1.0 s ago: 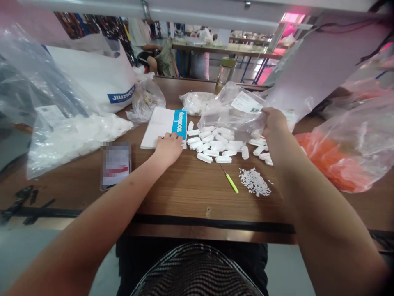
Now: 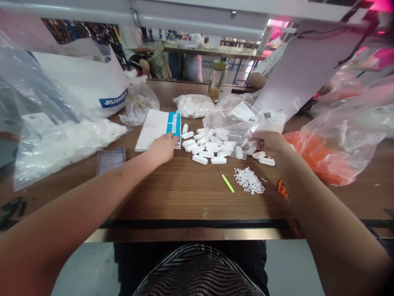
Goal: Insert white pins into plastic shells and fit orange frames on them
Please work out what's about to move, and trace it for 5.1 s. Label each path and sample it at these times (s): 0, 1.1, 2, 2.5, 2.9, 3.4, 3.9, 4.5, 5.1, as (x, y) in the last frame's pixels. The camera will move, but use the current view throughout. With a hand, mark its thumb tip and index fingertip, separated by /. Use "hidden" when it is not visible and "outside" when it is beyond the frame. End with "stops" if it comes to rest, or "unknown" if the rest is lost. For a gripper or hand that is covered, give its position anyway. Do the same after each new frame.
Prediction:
clear plastic bag with label: (234, 122) (173, 125) (176, 128) stops
white and blue booklet: (160, 130) (160, 114) (154, 121) stops
black tape roll: hidden (156, 127) (162, 135) (153, 139) stops
white plastic shell: (199, 160) (199, 160) (199, 160) (200, 159) (200, 164) (211, 178) (205, 186) stops
left hand: (171, 148)/(176, 142) (159, 123)/(157, 126) (165, 139)/(166, 132) (196, 161)/(200, 153) (195, 166)/(198, 163) (202, 178)/(213, 170) (212, 197)/(214, 183) (212, 195)/(207, 184) (207, 193)/(207, 185)
right hand: (251, 135)/(254, 135) (170, 122)/(171, 122) (255, 159)/(252, 161) (225, 177)/(218, 170) (224, 180)/(220, 180) (220, 185)/(215, 175) (216, 193)/(211, 177) (217, 192)/(212, 187) (213, 189)/(211, 186)

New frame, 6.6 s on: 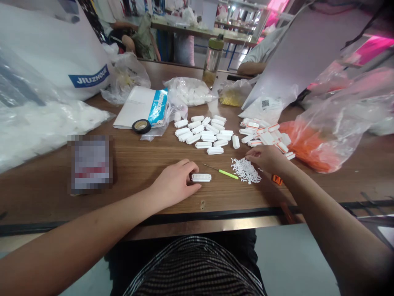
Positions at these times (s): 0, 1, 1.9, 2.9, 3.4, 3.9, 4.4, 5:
right hand: (247, 157)/(247, 158) (202, 176)/(202, 179) (219, 170)/(214, 172) (263, 167)/(261, 167) (263, 168)/(262, 168) (222, 174)/(222, 176) (202, 180)/(201, 182) (203, 184)/(198, 186)

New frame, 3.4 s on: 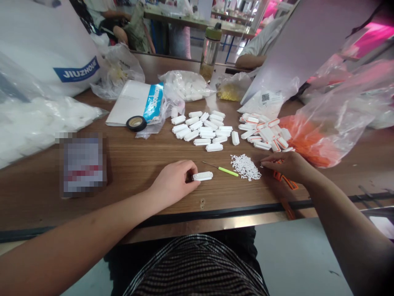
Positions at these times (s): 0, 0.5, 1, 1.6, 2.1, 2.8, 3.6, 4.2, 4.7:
right hand: (262, 164)/(262, 164) (221, 172)/(222, 174) (201, 178)/(200, 180) (202, 183)/(197, 184) (259, 165)/(260, 165) (263, 167)/(264, 170) (203, 175)/(202, 178) (203, 177)/(201, 181) (208, 180)/(201, 178)

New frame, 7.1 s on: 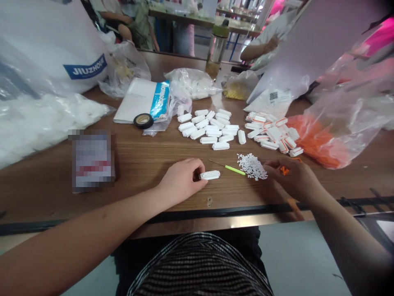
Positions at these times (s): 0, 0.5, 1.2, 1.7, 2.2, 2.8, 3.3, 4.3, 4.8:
right hand: (264, 168)/(265, 171) (209, 174)/(209, 176) (213, 177)/(206, 177) (227, 173)/(220, 170) (270, 172)/(269, 172) (260, 165)/(261, 168) (209, 174)/(209, 176) (269, 167)/(267, 168) (266, 167)/(267, 171)

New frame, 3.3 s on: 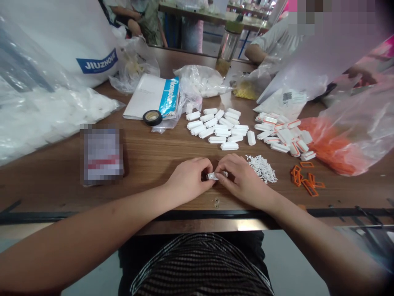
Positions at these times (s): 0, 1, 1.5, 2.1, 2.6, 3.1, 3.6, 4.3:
right hand: (218, 175)/(218, 176) (279, 170)/(277, 172) (276, 170)/(277, 174) (220, 171)/(220, 175) (218, 172)/(220, 177) (222, 176)/(216, 177) (265, 155)/(263, 158) (269, 157)/(270, 159)

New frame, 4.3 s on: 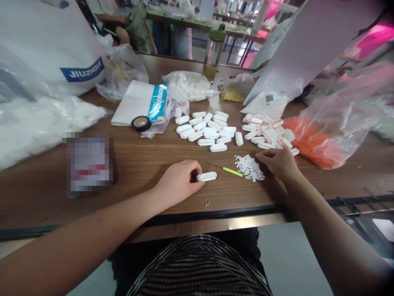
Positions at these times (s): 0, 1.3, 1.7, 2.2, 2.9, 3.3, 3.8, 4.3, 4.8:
right hand: (257, 156)/(258, 158) (208, 174)/(209, 177) (209, 180)/(206, 182) (256, 158)/(258, 161) (252, 155)/(254, 159) (246, 153)/(248, 156) (211, 172)/(213, 176) (212, 175)/(212, 178) (215, 177)/(213, 179)

